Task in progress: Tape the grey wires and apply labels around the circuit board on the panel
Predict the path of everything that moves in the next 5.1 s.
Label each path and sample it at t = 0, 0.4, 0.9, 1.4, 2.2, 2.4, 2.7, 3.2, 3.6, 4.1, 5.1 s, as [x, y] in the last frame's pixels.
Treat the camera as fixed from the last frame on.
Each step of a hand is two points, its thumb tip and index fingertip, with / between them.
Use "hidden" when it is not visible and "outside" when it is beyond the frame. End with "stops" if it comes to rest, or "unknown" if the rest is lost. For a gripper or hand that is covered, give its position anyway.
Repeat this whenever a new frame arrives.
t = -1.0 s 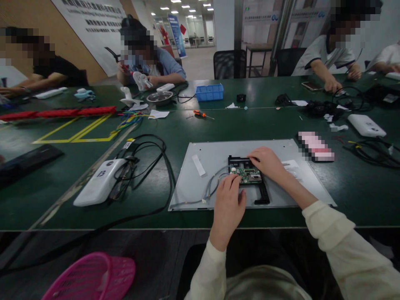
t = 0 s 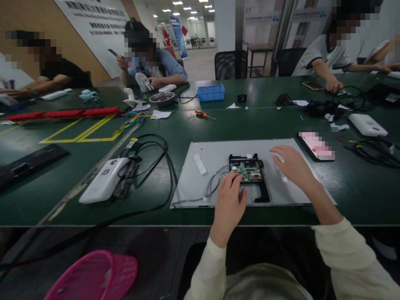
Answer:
long white tape strip: [200, 164] [200, 164] [200, 164] [200, 164] [200, 164] [200, 164] [200, 164] [200, 164] [199, 162] [216, 170] [211, 180]
small white tape piece: [284, 178] [284, 178] [288, 176] [270, 175] [266, 175] [264, 175] [264, 176] [266, 177] stops
left hand: [243, 189]/[245, 177] [243, 189]/[245, 177] [243, 189]/[245, 177] [259, 188]/[265, 177] [260, 191]/[268, 179] [261, 191]/[268, 178] [262, 191]/[267, 179] [247, 187]/[255, 174] [203, 173]/[205, 166] [221, 178]/[224, 175] [210, 193]/[209, 180]
right hand: [274, 157]/[268, 152] [291, 169]/[286, 162] [296, 175]/[292, 171] [274, 171]/[273, 172] [269, 175]/[268, 173] [268, 175]/[267, 174] [269, 179]/[267, 178] [271, 178]/[269, 177] [272, 177]/[270, 177] [249, 188]/[241, 172] [225, 189]/[216, 188]

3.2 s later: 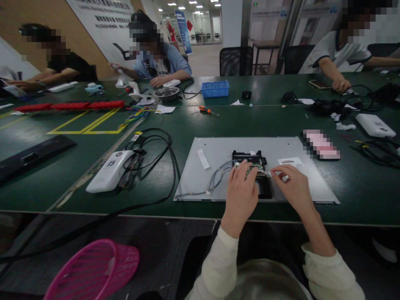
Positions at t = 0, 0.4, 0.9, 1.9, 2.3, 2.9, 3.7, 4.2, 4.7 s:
long white tape strip: [203, 159] [202, 156] [219, 164] [214, 173] [212, 172] [216, 176] [216, 177] [216, 177] [208, 172]
left hand: [249, 182]/[258, 169] [206, 167]/[208, 161] [224, 173]/[227, 170] [212, 187]/[212, 174] [217, 187]/[221, 176] [218, 180]/[217, 170] [220, 180]/[215, 169] [221, 181]/[216, 168] [222, 185]/[225, 178]
right hand: [274, 174]/[271, 173] [275, 174]/[272, 173] [252, 182]/[244, 167] [227, 183]/[219, 182] [227, 186]/[219, 186] [223, 207]/[219, 189] [226, 208]/[221, 190] [236, 204]/[227, 198] [237, 203]/[228, 201]

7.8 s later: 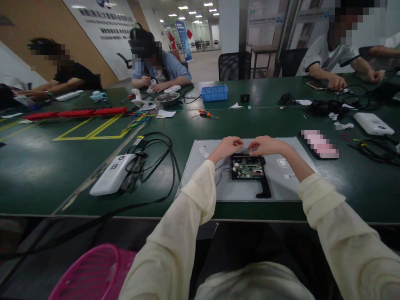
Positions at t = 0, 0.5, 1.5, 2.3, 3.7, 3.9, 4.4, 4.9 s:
small white tape piece: [249, 151] [247, 151] [252, 142] stops
left hand: [242, 147]/[244, 146] [239, 155]/[244, 153] [236, 150]/[240, 150] [233, 150]/[237, 150] [243, 185]/[239, 156] [240, 158]/[242, 142] [232, 148]/[235, 146] [228, 148]/[235, 148]
right hand: [252, 155]/[249, 152] [250, 152]/[247, 151] [253, 141]/[249, 142] [250, 143]/[245, 143] [252, 139]/[247, 139] [253, 139]/[248, 139] [255, 146]/[248, 141] [253, 143]/[249, 144]

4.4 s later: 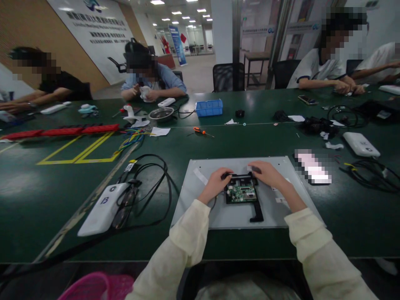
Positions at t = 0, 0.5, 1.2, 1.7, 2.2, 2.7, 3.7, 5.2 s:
long white tape strip: [201, 176] [201, 176] [201, 176] [201, 176] [201, 176] [201, 176] [201, 176] [211, 193]
small white tape piece: [279, 200] [279, 200] [279, 200] [279, 200] [275, 184] [267, 187] [260, 192] [262, 194]
left hand: [231, 176]/[234, 174] [227, 176]/[234, 175] [227, 176]/[233, 174] [228, 176]/[233, 172] [246, 206]/[251, 192] [253, 209]/[257, 195] [254, 210]/[260, 196] [203, 185]/[203, 185]
right hand: [254, 171]/[247, 166] [252, 169]/[248, 169] [248, 176]/[243, 177] [252, 174]/[248, 174] [281, 188]/[275, 178] [272, 188]/[270, 185] [262, 194]/[259, 192] [265, 191]/[259, 190]

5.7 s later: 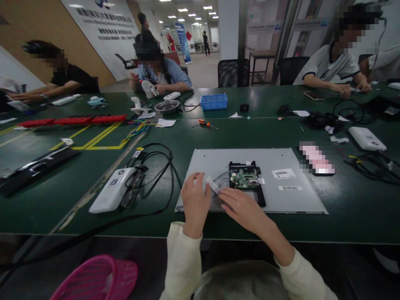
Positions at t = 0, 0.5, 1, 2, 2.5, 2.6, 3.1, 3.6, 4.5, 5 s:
long white tape strip: [212, 185] [217, 188] [218, 189] [220, 192] [218, 190] [216, 188] [201, 179] stops
left hand: [207, 184]/[207, 175] [216, 191]/[217, 181] [219, 193]/[216, 181] [221, 196]/[221, 185] [222, 197]/[225, 187] [222, 197]/[226, 188] [229, 203]/[237, 196] [224, 203]/[233, 199] [209, 175]/[217, 170] [214, 182]/[220, 179]
right hand: [224, 207]/[216, 198] [225, 211]/[217, 198] [228, 212]/[221, 201] [233, 210]/[225, 207] [234, 209]/[226, 206] [235, 207]/[227, 204] [236, 208]/[227, 206] [259, 192]/[256, 183] [278, 174]/[272, 169] [285, 179]/[280, 165]

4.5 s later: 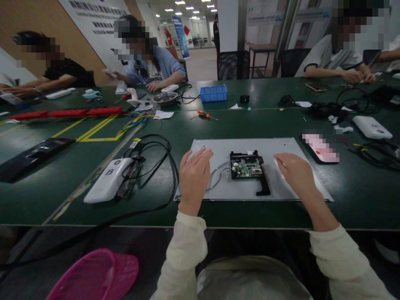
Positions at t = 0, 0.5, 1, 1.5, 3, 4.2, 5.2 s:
small white tape piece: [250, 152] [250, 152] [250, 152] [246, 150] [265, 146] [264, 146] [239, 151]
left hand: [207, 162]/[215, 156] [213, 171]/[219, 167] [239, 154]/[242, 154] [239, 153]/[240, 154] [234, 154]/[236, 155] stops
right hand: [280, 162]/[273, 157] [287, 167]/[282, 154] [265, 161]/[259, 154] [250, 153]/[247, 154] [286, 165]/[278, 159] [268, 147]/[268, 149] [244, 153]/[241, 154]

